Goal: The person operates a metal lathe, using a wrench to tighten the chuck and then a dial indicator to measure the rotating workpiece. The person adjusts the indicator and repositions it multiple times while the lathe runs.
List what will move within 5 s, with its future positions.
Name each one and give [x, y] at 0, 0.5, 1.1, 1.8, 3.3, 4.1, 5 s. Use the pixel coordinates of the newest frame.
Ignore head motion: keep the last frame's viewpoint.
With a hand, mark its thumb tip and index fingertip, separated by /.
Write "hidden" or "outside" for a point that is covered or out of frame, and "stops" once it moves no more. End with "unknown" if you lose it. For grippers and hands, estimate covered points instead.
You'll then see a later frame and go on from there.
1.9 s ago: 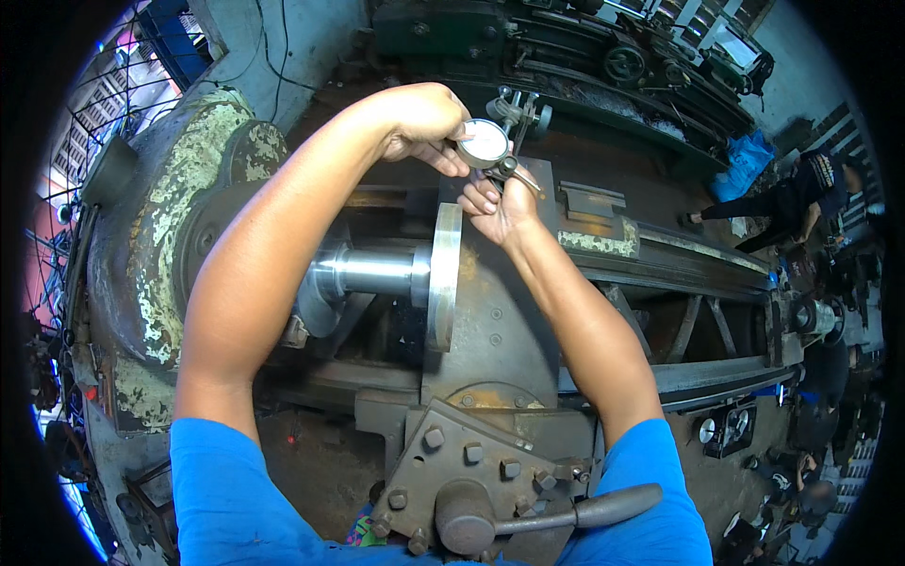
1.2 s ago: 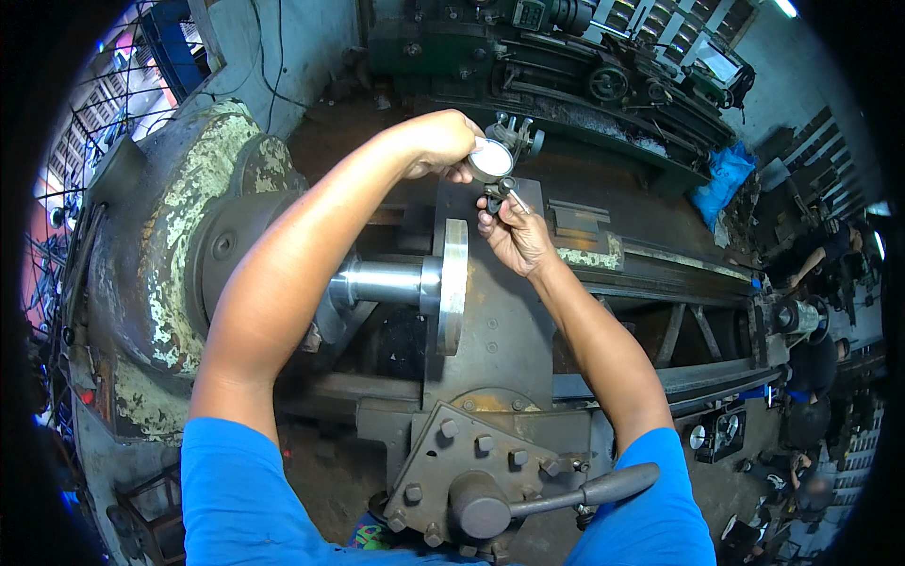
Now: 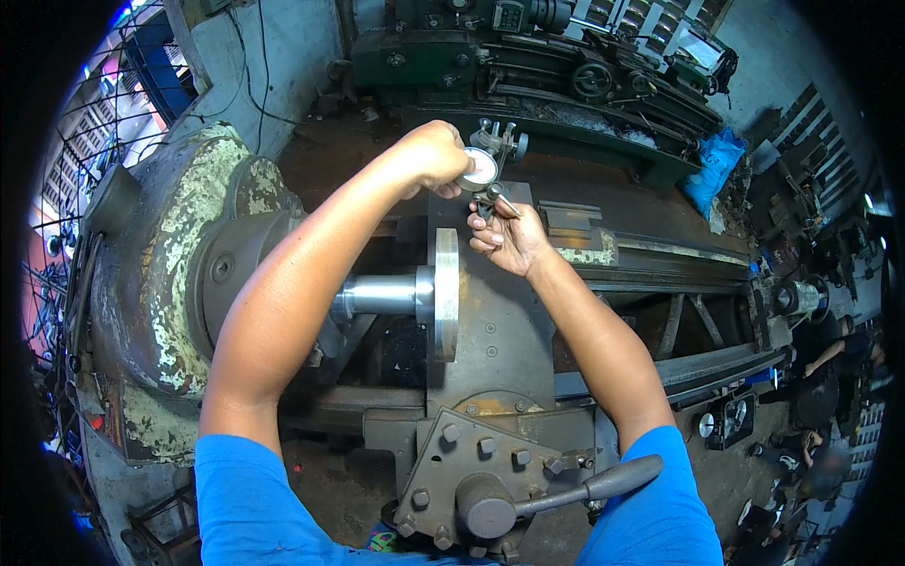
dial indicator with white face: [477, 170] [477, 169] [476, 170] [468, 180] [506, 190] [515, 183] [473, 144]
left hand: [476, 165]/[466, 164] [470, 172]/[469, 169] [481, 174]/[478, 171] [465, 190]/[468, 174] [479, 209]/[478, 198] [489, 206]/[491, 202] [472, 185]/[494, 166]
right hand: [495, 195]/[475, 206] [511, 186]/[502, 191] [520, 159]/[521, 147] [513, 160]/[519, 146] [516, 167]/[496, 175] [512, 158]/[505, 171] [478, 186]/[485, 140]

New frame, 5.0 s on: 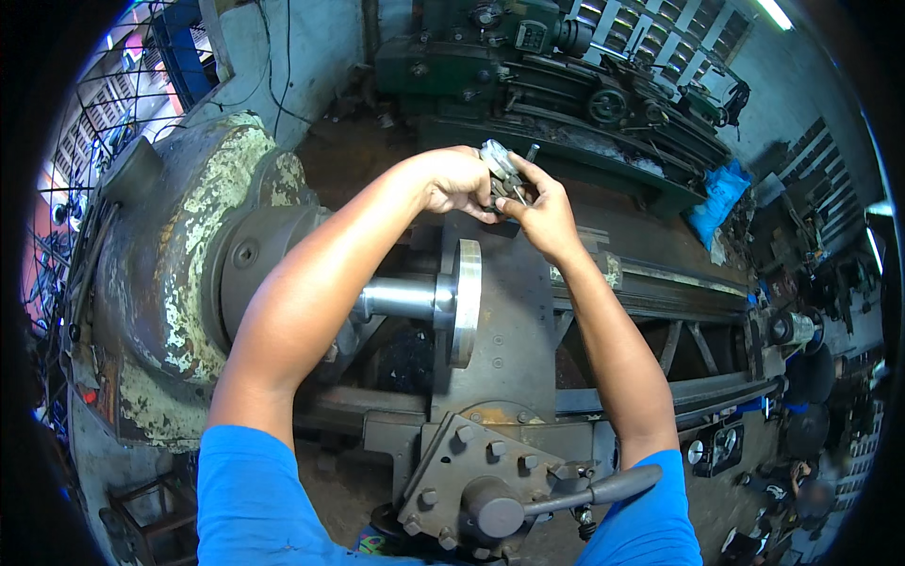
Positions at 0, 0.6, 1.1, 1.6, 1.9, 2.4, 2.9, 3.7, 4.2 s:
dial indicator with white face: [498, 161] [483, 191] [484, 214] [489, 206] [490, 207] [489, 203] [490, 204] [493, 193] [496, 198]
left hand: [495, 200]/[516, 185] [487, 173]/[491, 194] [487, 199]/[492, 210] [488, 191]/[495, 206] [505, 213]/[507, 203] [498, 225]/[504, 202] [492, 225]/[504, 203] [497, 221]/[510, 190] [500, 226]/[510, 194]
right hand: [499, 202]/[508, 158] [505, 228]/[489, 192] [518, 235]/[505, 207] [521, 228]/[505, 228] [517, 230]/[506, 229] [524, 224]/[510, 224] [530, 184]/[527, 179] [546, 158]/[539, 156] [544, 160]/[538, 151]

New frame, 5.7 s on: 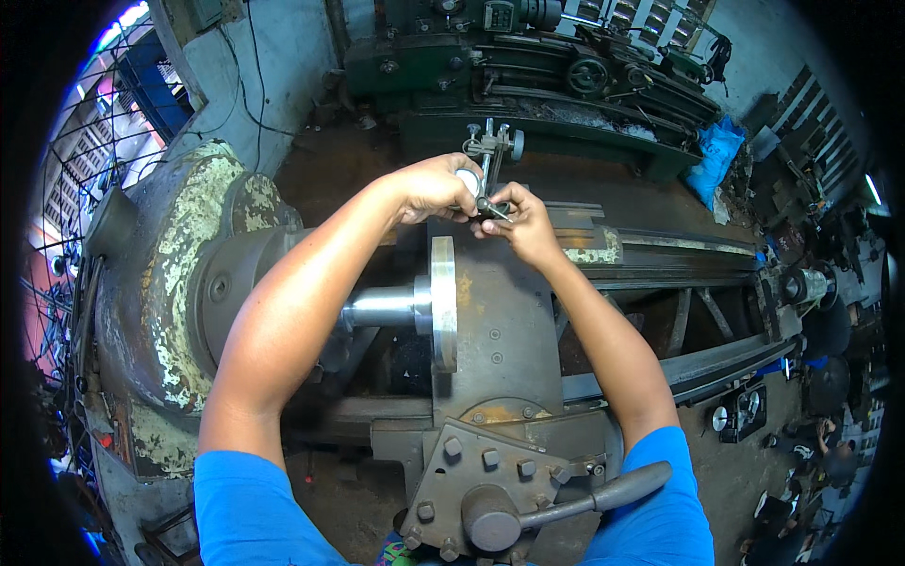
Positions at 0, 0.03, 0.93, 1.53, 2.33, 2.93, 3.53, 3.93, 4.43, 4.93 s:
dial indicator with white face: [467, 185] [467, 185] [474, 178] [470, 181] [482, 182] [501, 186] [509, 194] [502, 209] [509, 201] [510, 189]
left hand: [474, 211]/[483, 180] [474, 211]/[483, 180] [466, 211]/[485, 176] [462, 212]/[484, 178] [477, 209]/[494, 161] [465, 189]/[470, 165] [467, 196]/[470, 208] [467, 196]/[471, 210] [471, 203]/[474, 212] [471, 214]/[477, 210]
right hand: [483, 223]/[488, 205] [483, 225]/[492, 205] [496, 215]/[501, 202] [510, 196]/[485, 211] [492, 216]/[478, 206] [495, 195]/[498, 171] [498, 214]/[500, 172] [492, 242]/[499, 186] [497, 220]/[503, 175] [506, 199]/[506, 174]

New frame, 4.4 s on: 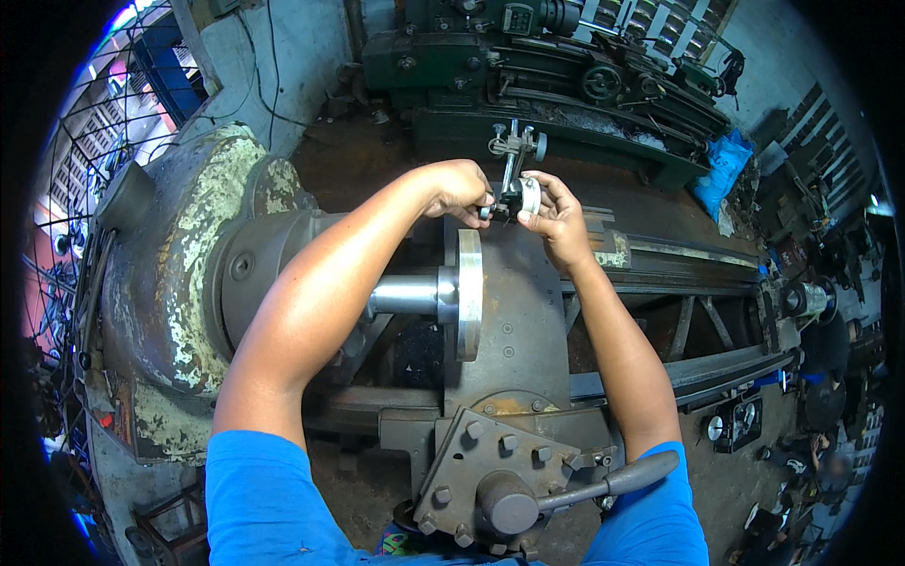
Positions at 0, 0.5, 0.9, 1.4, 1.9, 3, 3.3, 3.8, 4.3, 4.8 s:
left hand: [491, 200]/[493, 209] [491, 211]/[496, 207] [488, 208]/[490, 200] [488, 211]/[483, 198] [486, 211]/[487, 197] [481, 206]/[486, 191] [498, 203]/[472, 222] [486, 224]/[482, 207] [503, 185]/[480, 209] [497, 182]/[488, 208]
right hand: [517, 218]/[525, 174] [526, 198]/[527, 174] [528, 206]/[536, 184] [530, 195]/[532, 186] [531, 203]/[536, 191] [525, 203]/[530, 188] [528, 197]/[528, 186] [531, 190]/[528, 188] [531, 188]/[528, 189] [528, 181]/[525, 187]

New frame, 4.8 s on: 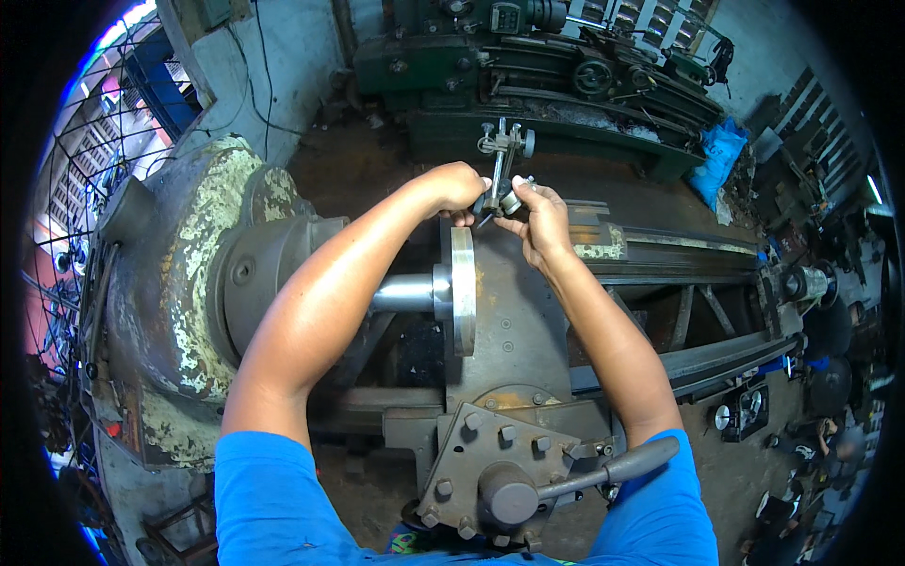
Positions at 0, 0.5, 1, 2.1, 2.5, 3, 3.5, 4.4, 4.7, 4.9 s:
dial indicator with white face: [516, 195] [518, 191] [517, 189] [510, 191] [507, 192] [533, 216] [572, 177] [582, 100] [585, 112] [592, 109]
magnetic indicator stand with jointed arm: [505, 143] [503, 143] [503, 143] [502, 142] [502, 143] [503, 143] [491, 187] stops
left hand: [489, 181]/[481, 206] [484, 190]/[487, 203] [485, 204]/[494, 200] [488, 217]/[496, 203] [491, 221]/[501, 205] [493, 231]/[489, 221] [545, 196]/[543, 194] [537, 118]/[543, 109] [545, 162]/[548, 110] [545, 168]/[551, 112]
right hand: [519, 178]/[516, 184] [511, 191]/[513, 175] [503, 185]/[510, 178] [498, 207]/[500, 184] [501, 214]/[505, 188] [529, 225]/[530, 205] [584, 182]/[557, 166] [564, 116]/[576, 87] [566, 130]/[582, 97] [571, 127]/[586, 96]

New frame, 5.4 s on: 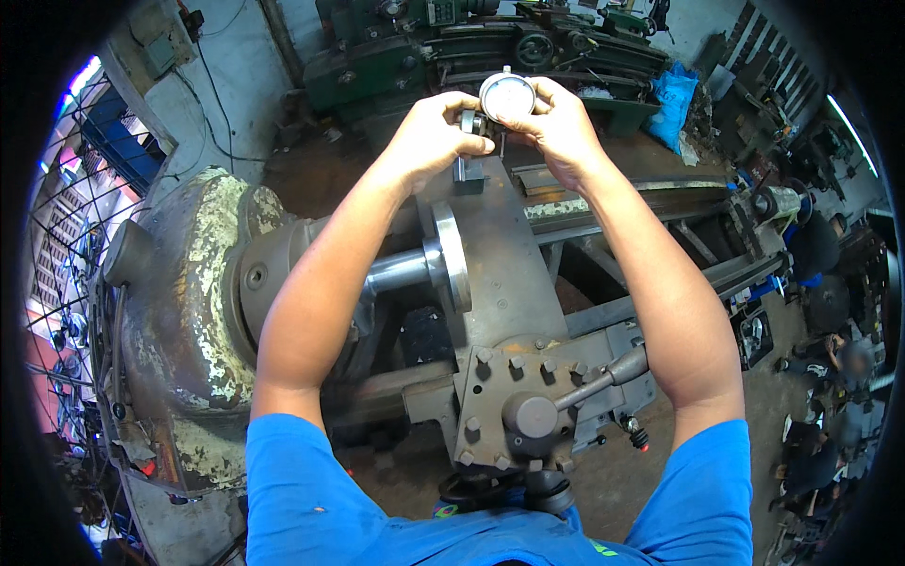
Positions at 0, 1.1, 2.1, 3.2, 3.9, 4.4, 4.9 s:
dial indicator with white face: [508, 99] [473, 161] [479, 160] [477, 148] stops
magnetic indicator stand with jointed arm: [464, 163] [465, 125] stops
left hand: [488, 149]/[490, 113] [460, 178]/[458, 175] [464, 176]/[466, 171] [454, 182]/[455, 165] [451, 179]/[451, 161] [459, 166]/[446, 171] [448, 168]/[448, 152]
right hand: [498, 110]/[505, 88] [470, 162]/[472, 155] [481, 160]/[481, 149] [482, 151]/[480, 147] stops

